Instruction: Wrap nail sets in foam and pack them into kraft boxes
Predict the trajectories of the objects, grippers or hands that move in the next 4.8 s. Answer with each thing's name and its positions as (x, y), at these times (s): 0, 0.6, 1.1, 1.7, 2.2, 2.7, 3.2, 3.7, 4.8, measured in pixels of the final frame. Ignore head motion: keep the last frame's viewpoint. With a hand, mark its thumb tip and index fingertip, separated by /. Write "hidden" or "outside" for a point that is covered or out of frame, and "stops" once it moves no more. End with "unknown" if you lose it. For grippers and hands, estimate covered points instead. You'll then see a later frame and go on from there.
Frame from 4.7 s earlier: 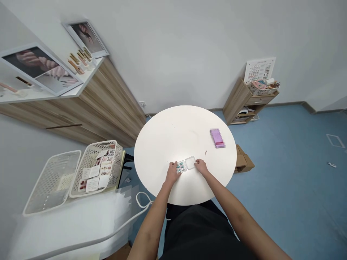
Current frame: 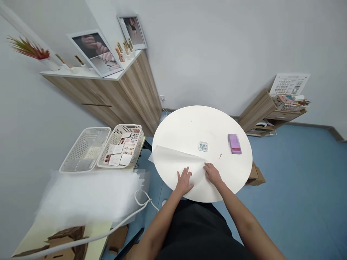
small clear nail set case: (203, 147) (203, 147) (203, 146) (199, 151) (195, 161) (196, 161) (196, 161) (196, 161) hidden
white foam sheet: (179, 166) (190, 153) (195, 150) (195, 150) (195, 150) (195, 150) (204, 156) stops
left hand: (193, 183)/(192, 175) (187, 165)/(187, 160) (195, 178)/(193, 168) unknown
right hand: (209, 171)/(203, 168) (199, 176)/(196, 171) (204, 153)/(204, 143) (201, 156)/(200, 146) (197, 167)/(195, 157) (202, 179)/(200, 172) (205, 175)/(202, 176) (204, 160)/(204, 161) (201, 164)/(197, 160)

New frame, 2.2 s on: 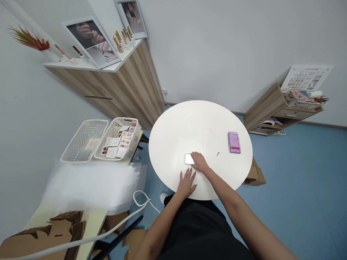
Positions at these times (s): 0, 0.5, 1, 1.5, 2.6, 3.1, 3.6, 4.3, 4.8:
white foam sheet: (188, 152) (188, 152) (194, 155) (193, 156) (194, 154) (193, 166) (191, 157) (194, 160) (194, 162)
left hand: (195, 184)/(196, 173) (183, 177)/(185, 169) (181, 173)/(185, 171) (183, 158)/(183, 159) (188, 163)/(192, 155) (189, 172)/(192, 166) (188, 159)/(186, 157) (191, 170)/(193, 158) (190, 164)/(190, 165)
right hand: (192, 164)/(190, 154) (195, 176)/(194, 169) (199, 173)/(196, 174) (199, 158)/(199, 159) (196, 162)/(192, 157) (197, 169)/(195, 167) (194, 159)/(193, 156) (193, 170)/(192, 160) (196, 165)/(196, 162)

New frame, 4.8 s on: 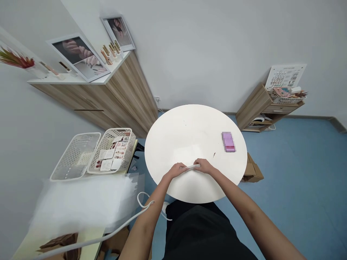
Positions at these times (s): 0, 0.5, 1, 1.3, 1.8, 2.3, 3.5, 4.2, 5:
left hand: (188, 168)/(188, 169) (185, 167)/(190, 161) (190, 176)/(194, 166) (188, 176)/(191, 165) (184, 173)/(187, 162) unknown
right hand: (195, 168)/(194, 166) (194, 160)/(196, 154) (202, 164)/(207, 161) (195, 166)/(195, 159) (192, 170)/(188, 164) (191, 171)/(189, 162) (197, 162)/(190, 159) (192, 168)/(186, 160) (144, 191)/(138, 188)

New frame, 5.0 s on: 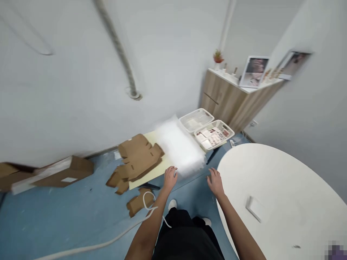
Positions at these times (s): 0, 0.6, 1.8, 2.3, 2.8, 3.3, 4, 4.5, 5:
white foam sheet: (255, 209) (255, 209) (255, 209) (255, 209) (254, 203) (255, 204) (283, 238) (290, 245) (290, 245)
foldable brown kraft box: (138, 157) (134, 158) (162, 145) (253, 174) (242, 174) (243, 172) (266, 199) (272, 202) (271, 201)
left hand: (176, 172)/(178, 169) (140, 177)/(140, 173) (159, 161)/(167, 156) (233, 181)/(242, 183) (221, 180)/(227, 183) (221, 176)/(227, 180) (240, 201)/(243, 205) (246, 202)/(246, 207) (248, 205)/(249, 210)
right hand: (209, 177)/(208, 169) (149, 172)/(146, 166) (179, 151)/(175, 150) (262, 194)/(252, 185) (250, 203)/(259, 194) (249, 205)/(260, 200) (276, 239)/(292, 237) (268, 221)/(270, 213) (280, 207)/(287, 212)

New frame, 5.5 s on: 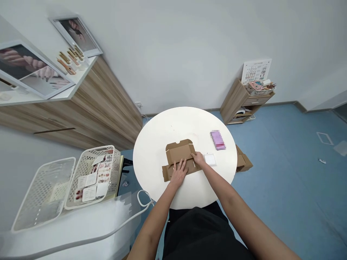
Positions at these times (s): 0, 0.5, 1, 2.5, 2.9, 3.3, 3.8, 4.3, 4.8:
left hand: (185, 173)/(188, 170) (183, 174)/(187, 159) (185, 174)/(184, 157) (185, 174)/(183, 158) stops
right hand: (192, 154)/(191, 155) (192, 155)/(191, 157) (196, 160)/(195, 161) (203, 166)/(203, 165) (204, 165)/(203, 166) (191, 167)/(194, 168) (190, 165)/(194, 164) (189, 165)/(190, 156) (189, 176)/(184, 157)

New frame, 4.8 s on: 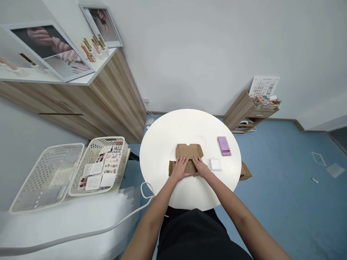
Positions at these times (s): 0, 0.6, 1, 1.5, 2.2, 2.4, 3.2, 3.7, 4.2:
left hand: (191, 173)/(189, 157) (179, 176)/(180, 174) (180, 175)/(181, 173) (172, 168)/(173, 162) (180, 165)/(181, 165) (176, 168)/(175, 161) (184, 168)/(182, 172) (179, 167)/(178, 166) (183, 167)/(181, 161)

